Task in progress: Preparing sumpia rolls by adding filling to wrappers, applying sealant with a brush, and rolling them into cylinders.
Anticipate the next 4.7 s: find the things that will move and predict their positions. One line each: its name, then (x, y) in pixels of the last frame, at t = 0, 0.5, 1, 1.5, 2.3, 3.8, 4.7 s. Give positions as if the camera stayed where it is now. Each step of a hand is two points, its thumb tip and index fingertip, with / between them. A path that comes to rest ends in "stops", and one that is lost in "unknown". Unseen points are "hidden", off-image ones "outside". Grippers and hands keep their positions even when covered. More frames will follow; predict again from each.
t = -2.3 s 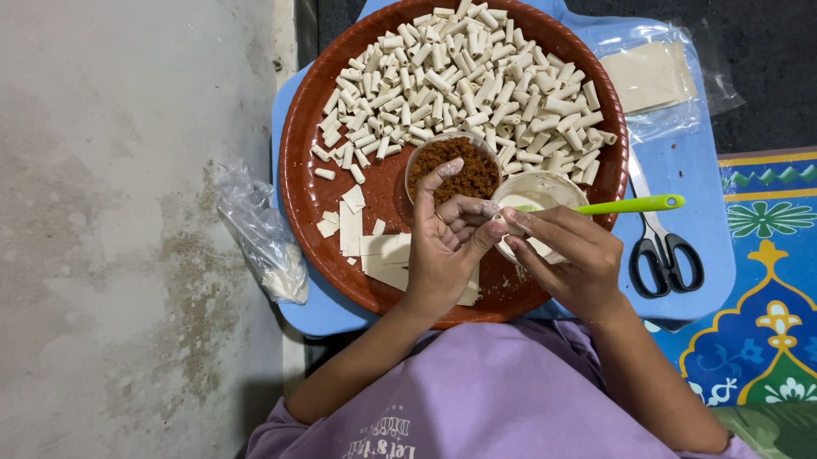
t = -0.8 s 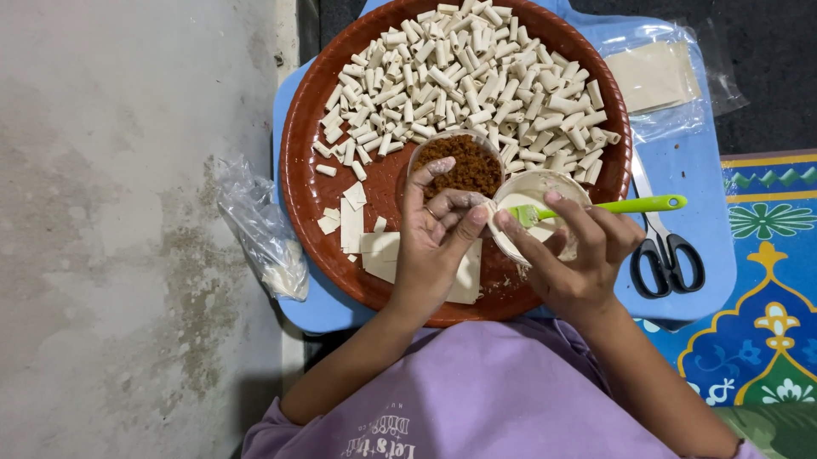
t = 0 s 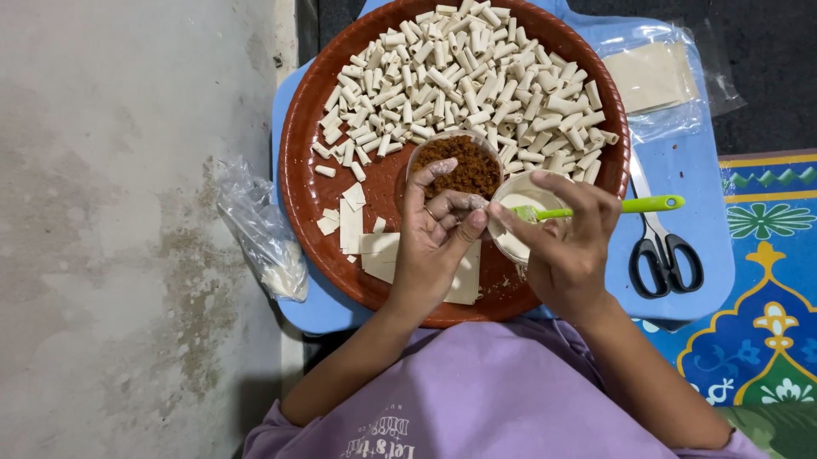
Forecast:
sumpia wrapper strip: (488, 212) (399, 117) hidden hidden hidden hidden hidden
sumpia wrapper strip: hidden (419, 246) (419, 246) (414, 246) (396, 213) (442, 176) (445, 172)
left hand: (475, 214)/(444, 169) (398, 136)/(348, 105) (406, 257)/(408, 235) (406, 252)/(411, 240) (392, 225)/(393, 205) (443, 207)/(437, 173) (443, 205)/(435, 175)
right hand: (552, 216)/(492, 216) (562, 217)/(526, 224) (571, 209)/(542, 196) (470, 182)/(464, 171) (438, 184)/(438, 178) (462, 203)/(460, 199) (465, 205)/(467, 203)

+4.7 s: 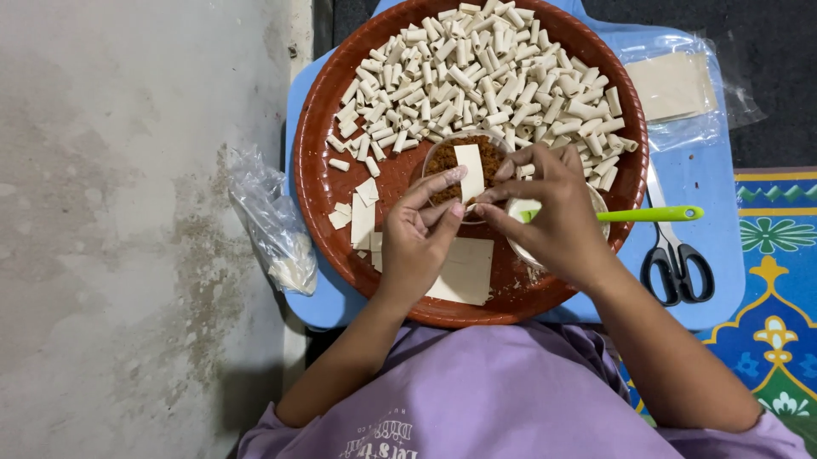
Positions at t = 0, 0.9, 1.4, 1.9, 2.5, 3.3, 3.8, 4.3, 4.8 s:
sumpia wrapper strip: (470, 173) (466, 175) (466, 179) (463, 173) (429, 139) (502, 165) (502, 167) (504, 174) (501, 174)
left hand: (464, 207)/(456, 176) (467, 205)/(454, 175) (463, 203)/(449, 174) (466, 204)/(453, 172) (413, 170)/(400, 141) (496, 194)/(485, 161) (493, 203)/(485, 172) (499, 206)/(492, 181) (497, 204)/(491, 179)
right hand: (485, 207)/(487, 205) (493, 200)/(496, 203) (493, 197)/(501, 201) (481, 206)/(481, 203) (485, 195)/(503, 170) (512, 201)/(513, 208) (510, 194)/(515, 197) (508, 209)/(518, 197) (505, 208)/(511, 196)

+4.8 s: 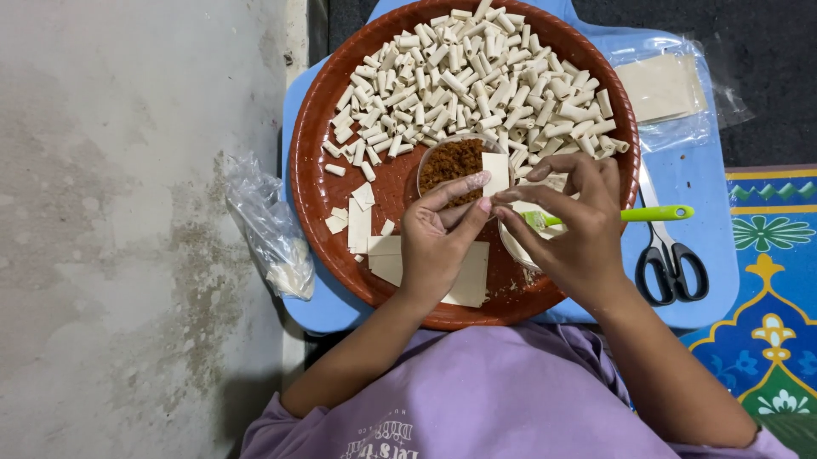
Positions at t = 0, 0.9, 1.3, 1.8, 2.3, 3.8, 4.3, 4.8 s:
green silicone brush: (625, 215) (625, 215) (625, 215) (625, 215) (625, 215) (642, 209) (648, 229) (654, 219)
sumpia wrapper strip: (495, 176) (468, 171) (479, 175) (483, 208) (490, 220) (489, 212) (512, 222) (519, 217)
left hand: (492, 205)/(486, 181) (457, 194)/(451, 174) (477, 205)/(467, 181) (473, 218)/(401, 140) (483, 226)/(424, 151) (476, 223)/(440, 170) (503, 231)/(478, 178) (501, 230)/(483, 179)
right hand: (500, 209)/(506, 197) (491, 194)/(489, 201) (481, 203)/(486, 196) (494, 238)/(481, 186) (493, 230)/(493, 184) (660, 205)/(679, 206) (716, 213)/(713, 220) (670, 195)/(700, 199)

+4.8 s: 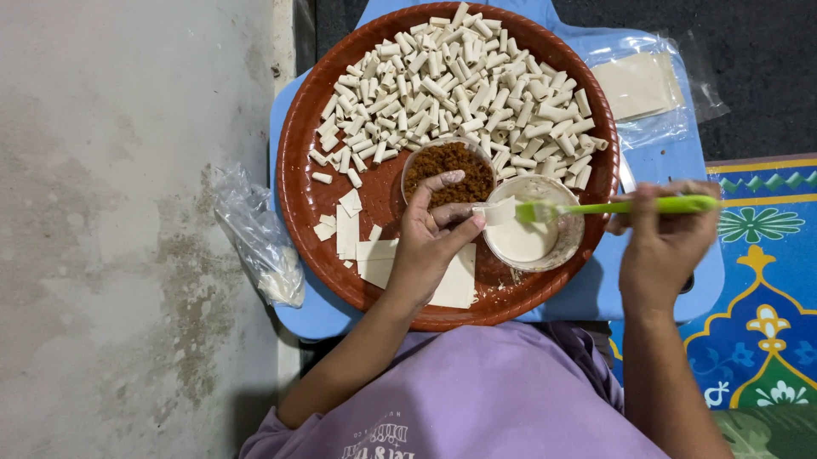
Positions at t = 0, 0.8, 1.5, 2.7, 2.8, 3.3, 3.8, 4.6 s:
green silicone brush: (615, 208) (555, 203) stops
sumpia wrapper strip: (495, 213) (488, 205) (484, 205) (486, 228) (485, 228) (485, 227) (494, 219) hidden
left hand: (479, 227)/(460, 178) (484, 227)/(445, 185) (480, 222)/(437, 180) (481, 226)/(422, 169) (480, 226)/(420, 169) (474, 229)/(414, 162) (485, 230)/(451, 177) (404, 257)/(405, 230)
right hand: (640, 186)/(668, 188) (499, 213)/(504, 216) (498, 207)/(502, 216) (492, 224)/(493, 216) (497, 225)/(493, 218) (501, 226)/(497, 220) (505, 217)/(498, 208) (545, 186)/(567, 167)

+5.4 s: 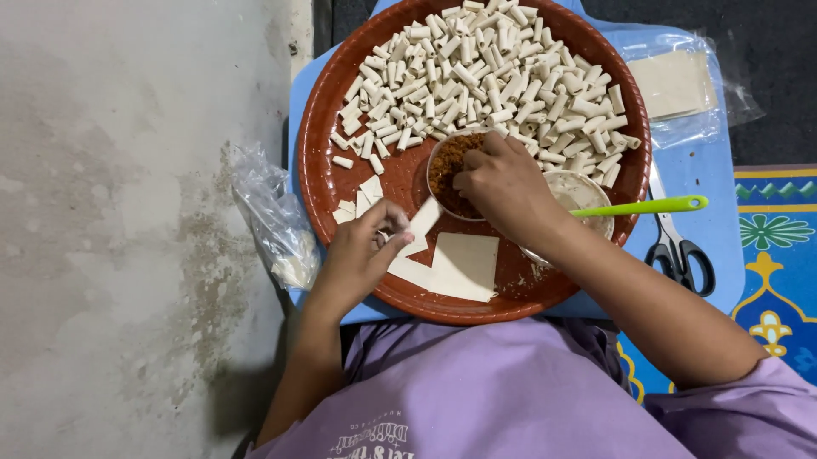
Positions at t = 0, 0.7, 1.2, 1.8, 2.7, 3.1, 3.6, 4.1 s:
sumpia wrapper strip: (420, 223) (447, 193) (462, 193) (470, 170) (480, 173) (480, 175) (480, 176) (472, 168)
left hand: (411, 239)/(407, 226) (432, 204)/(452, 192) (460, 213)/(466, 192) (461, 178)/(468, 160) (481, 185)/(479, 170) (479, 188)/(473, 163) (478, 193)/(477, 163) (456, 191)/(471, 154)
right hand: (466, 191)/(465, 184) (468, 215)/(467, 209) (476, 214)/(476, 208) (488, 190)/(488, 179) (496, 197)/(498, 186) (498, 189)/(501, 160) (502, 175)/(496, 154) (497, 176)/(486, 161)

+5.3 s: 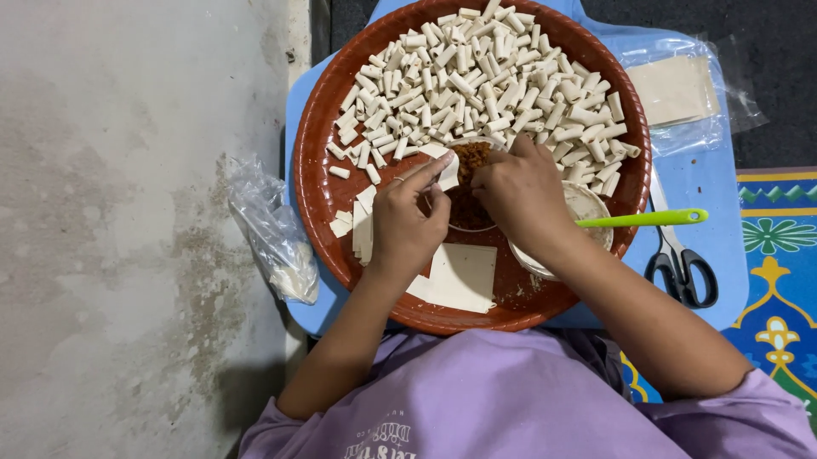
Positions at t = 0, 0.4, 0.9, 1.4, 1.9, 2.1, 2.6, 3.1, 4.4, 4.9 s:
sumpia wrapper strip: (443, 166) (440, 167) (447, 172) (459, 183) (461, 178) (460, 176) (461, 180) (464, 178) (476, 180) (463, 181)
left hand: (432, 190)/(450, 154) (427, 191)/(444, 155) (431, 192)/(447, 158) (446, 188)/(452, 164) (461, 191)/(454, 164) (462, 193)/(451, 164) (463, 197)/(455, 164) (463, 194)/(456, 165) (477, 192)/(469, 171) (457, 185)/(451, 168)
right hand: (483, 193)/(482, 187) (483, 190)/(479, 184) (488, 183)/(483, 175) (477, 188)/(474, 181) (481, 193)/(472, 181) (484, 192)/(474, 173) (479, 196)/(474, 167) (479, 195)/(469, 164) (495, 191)/(517, 113) (493, 189)/(484, 158)

